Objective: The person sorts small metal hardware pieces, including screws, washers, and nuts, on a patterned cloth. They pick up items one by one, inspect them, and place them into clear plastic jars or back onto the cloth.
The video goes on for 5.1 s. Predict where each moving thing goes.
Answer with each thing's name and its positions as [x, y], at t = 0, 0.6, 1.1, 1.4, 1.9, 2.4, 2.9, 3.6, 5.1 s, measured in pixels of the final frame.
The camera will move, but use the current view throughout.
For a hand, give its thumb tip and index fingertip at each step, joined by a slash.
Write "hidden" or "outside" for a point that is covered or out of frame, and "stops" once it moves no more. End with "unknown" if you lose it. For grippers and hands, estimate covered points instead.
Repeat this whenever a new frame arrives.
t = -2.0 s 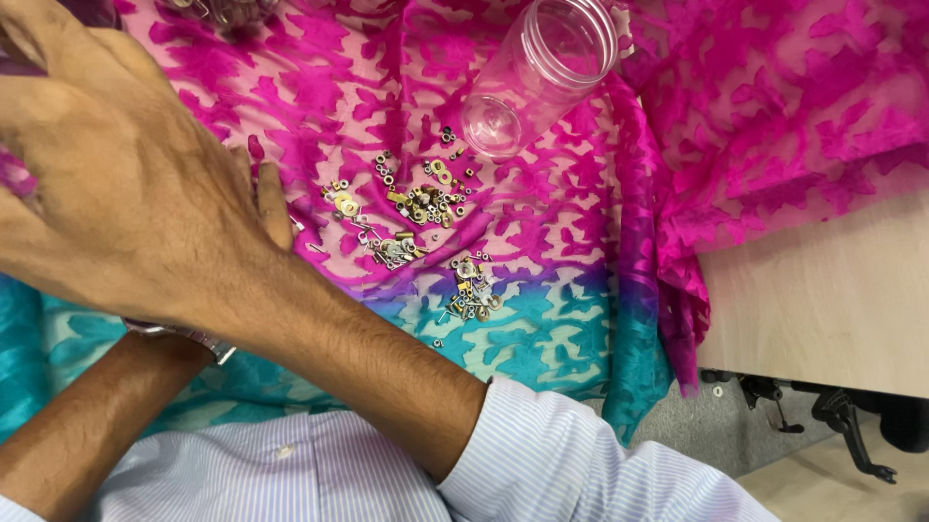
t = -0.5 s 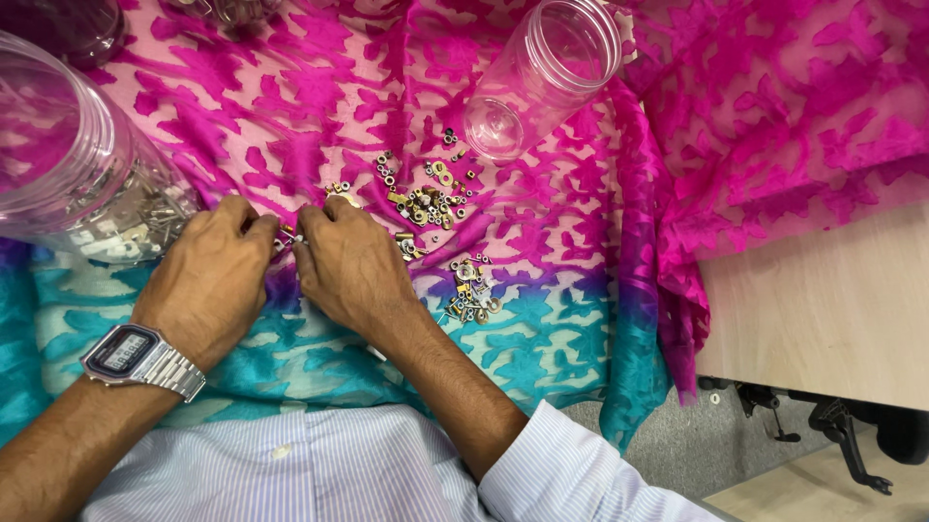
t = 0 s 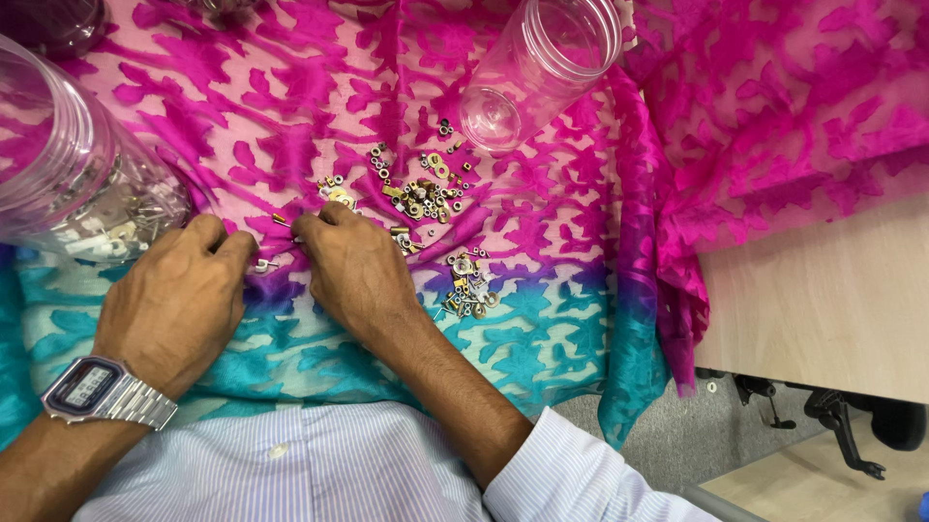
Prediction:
left hand: [233, 276]/[239, 255] [223, 291]/[217, 264] [211, 311]/[205, 282] [231, 304]/[211, 284] [228, 289]/[214, 281] [260, 280]/[256, 263] [246, 307]/[233, 292] [254, 318]/[251, 281] [252, 272]/[257, 242]
right hand: [318, 249]/[300, 226] [259, 260]/[248, 242] [246, 292]/[252, 269] [250, 295]/[261, 267] [259, 288]/[302, 278] [266, 259]/[247, 265] [187, 163]/[163, 127] outside [239, 77]/[207, 65]

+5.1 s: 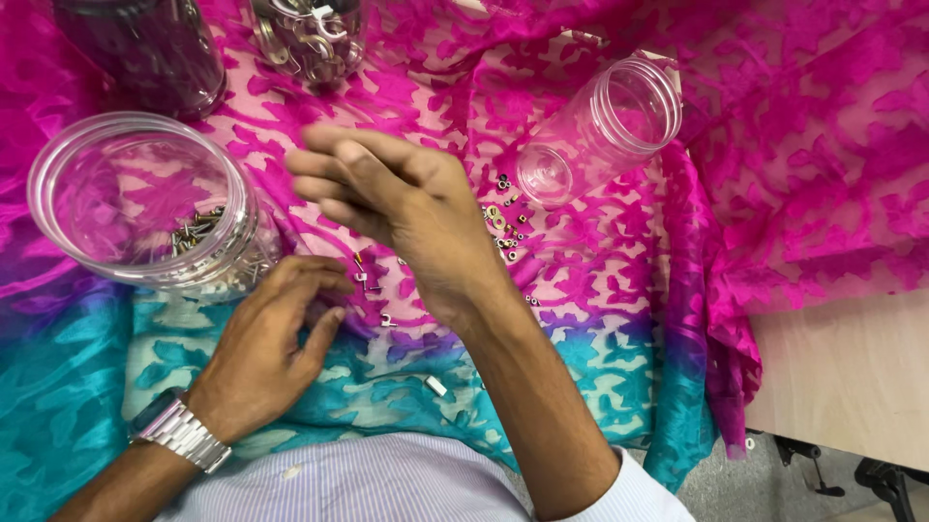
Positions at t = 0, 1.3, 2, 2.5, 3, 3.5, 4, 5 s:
white cable clip with nail: [360, 276] [345, 300] hidden hidden hidden hidden hidden hidden
white cable clip with nail: [386, 320] hidden [367, 293] hidden hidden hidden hidden hidden
left hand: [338, 316]/[344, 289] [337, 301]/[343, 286] [342, 298]/[346, 279] [322, 329]/[327, 306] [339, 321]/[338, 307] [401, 315]/[422, 262] [412, 306]/[415, 273] [392, 304]/[403, 275]
right hand: [360, 156]/[329, 142] [359, 307]/[353, 281] [365, 296]/[365, 288] [110, 264]/[72, 235] [334, 169]/[320, 145] [431, 257]/[447, 230] [436, 261]/[457, 252] [429, 249]/[435, 247]

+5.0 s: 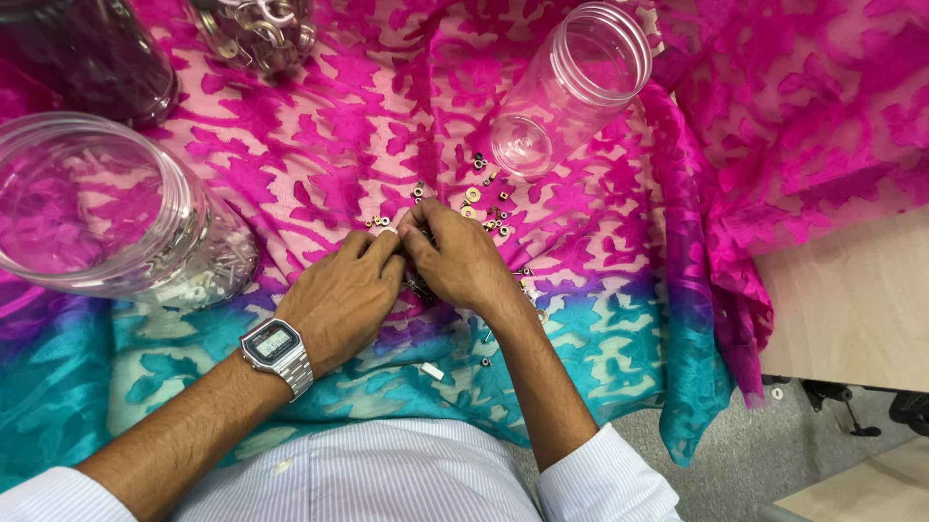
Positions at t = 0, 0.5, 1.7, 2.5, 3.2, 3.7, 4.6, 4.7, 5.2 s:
left hand: [378, 291]/[386, 260] [360, 267]/[352, 263] [301, 296]/[311, 279] [313, 270]/[320, 276] [316, 320]/[321, 300] [302, 281]/[325, 291] [353, 345]/[347, 291] [342, 348]/[350, 306] [301, 316]/[323, 286]
right hand: [408, 230]/[415, 228] [371, 251]/[359, 218] [68, 204]/[33, 183] [290, 168]/[287, 200] [152, 136]/[131, 99] [261, 228]/[251, 197] [171, 156]/[160, 112] [275, 142]/[271, 111] [407, 312]/[419, 244]

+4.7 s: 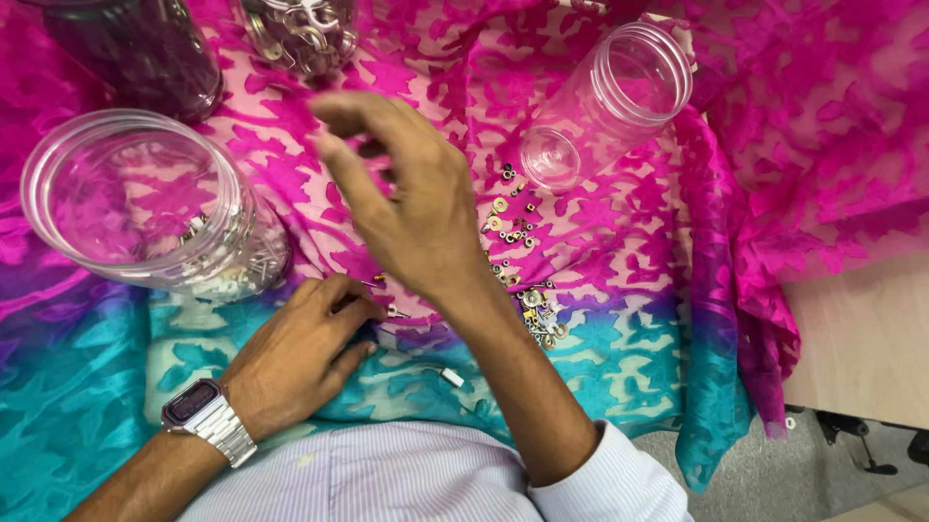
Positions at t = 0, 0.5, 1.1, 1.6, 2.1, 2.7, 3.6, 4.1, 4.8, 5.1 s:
left hand: [368, 350]/[378, 309] [331, 316]/[353, 288] [390, 327]/[393, 298] [397, 313]/[395, 287] [363, 330]/[355, 318] [367, 293]/[371, 268] [346, 294]/[326, 289] [345, 310]/[328, 319] [323, 275]/[347, 299] [328, 280]/[357, 298]
right hand: [329, 148]/[326, 117] [434, 319]/[449, 252] [450, 272]/[457, 265] [410, 202]/[409, 195] [100, 186]/[64, 137] [402, 265]/[390, 240] [376, 311]/[391, 291] [340, 217]/[337, 202] [335, 282]/[332, 267] [296, 185]/[296, 176]

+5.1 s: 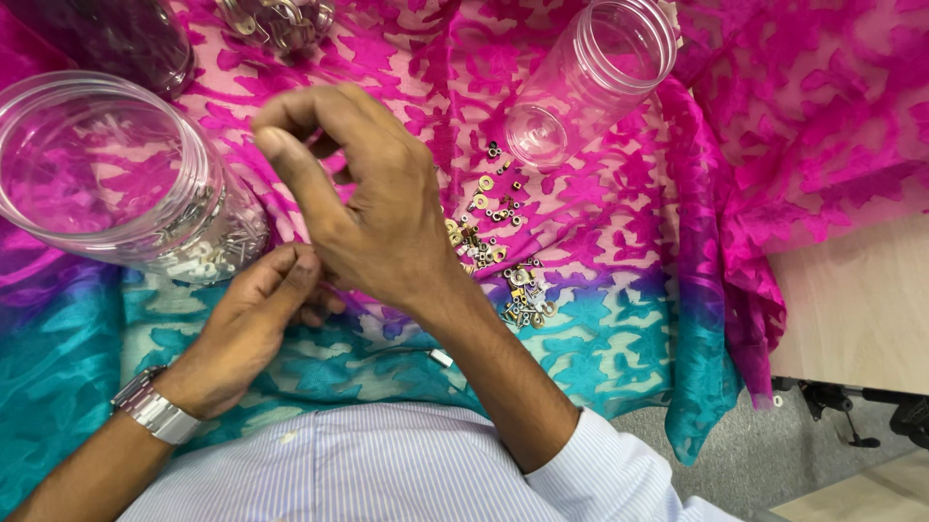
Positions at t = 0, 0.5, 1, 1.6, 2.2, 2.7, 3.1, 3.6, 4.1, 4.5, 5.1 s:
white rectangular plastic piece: [440, 357] [440, 357] [440, 357] [440, 357] hidden hidden hidden [364, 117] hidden hidden hidden
left hand: [309, 260]/[341, 278] [336, 294]/[347, 284] [339, 295]/[347, 287] [336, 301]/[332, 286] [309, 305]/[321, 285] [316, 306]/[322, 288] [314, 305]/[320, 289] [310, 334]/[312, 314] [296, 320]/[303, 302] [327, 306]/[326, 293] [138, 179]/[142, 187]
right hand: [264, 151]/[265, 143] [359, 164]/[363, 128] [374, 172]/[368, 160] [209, 101]/[200, 46] [430, 348]/[420, 330] [453, 341]/[435, 315] [484, 307]/[453, 287] [338, 129]/[326, 91] [275, 105]/[256, 56] [470, 253]/[493, 222] [473, 241]/[479, 235]

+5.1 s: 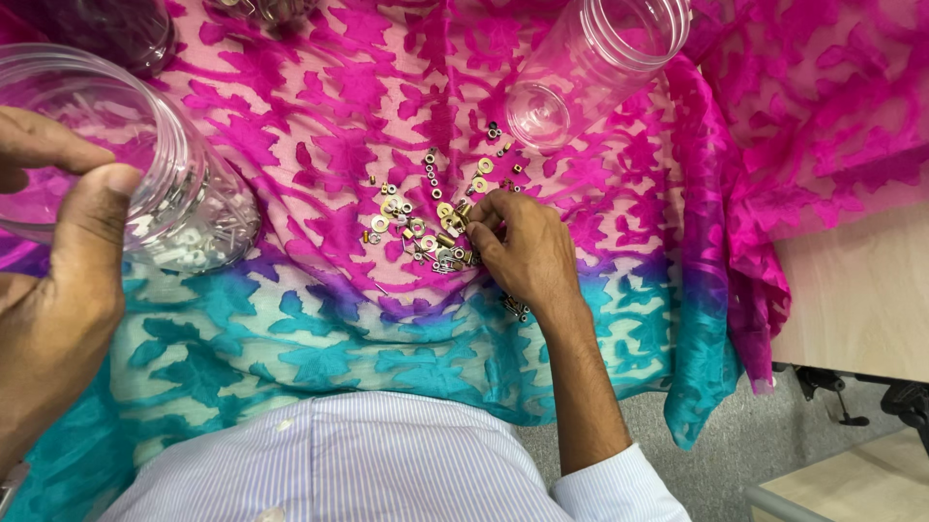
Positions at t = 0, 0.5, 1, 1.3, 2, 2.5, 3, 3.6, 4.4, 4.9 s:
left hand: [117, 166]/[122, 173] [175, 199]/[146, 178] [372, 337]/[385, 289] [351, 341]/[353, 322] [336, 344]/[337, 335] [337, 340]/[336, 322] [370, 301]/[396, 266] [336, 298]/[348, 287] [333, 250]/[343, 234] [327, 244]/[335, 226]
right hand: [474, 229]/[480, 222] [459, 242]/[471, 194] [438, 229]/[450, 205] [471, 203]/[477, 185] [432, 268]/[440, 255] [449, 280]/[450, 265] [439, 245]/[439, 226] [274, 99]/[259, 74] [331, 248]/[317, 225] [285, 125]/[274, 108]

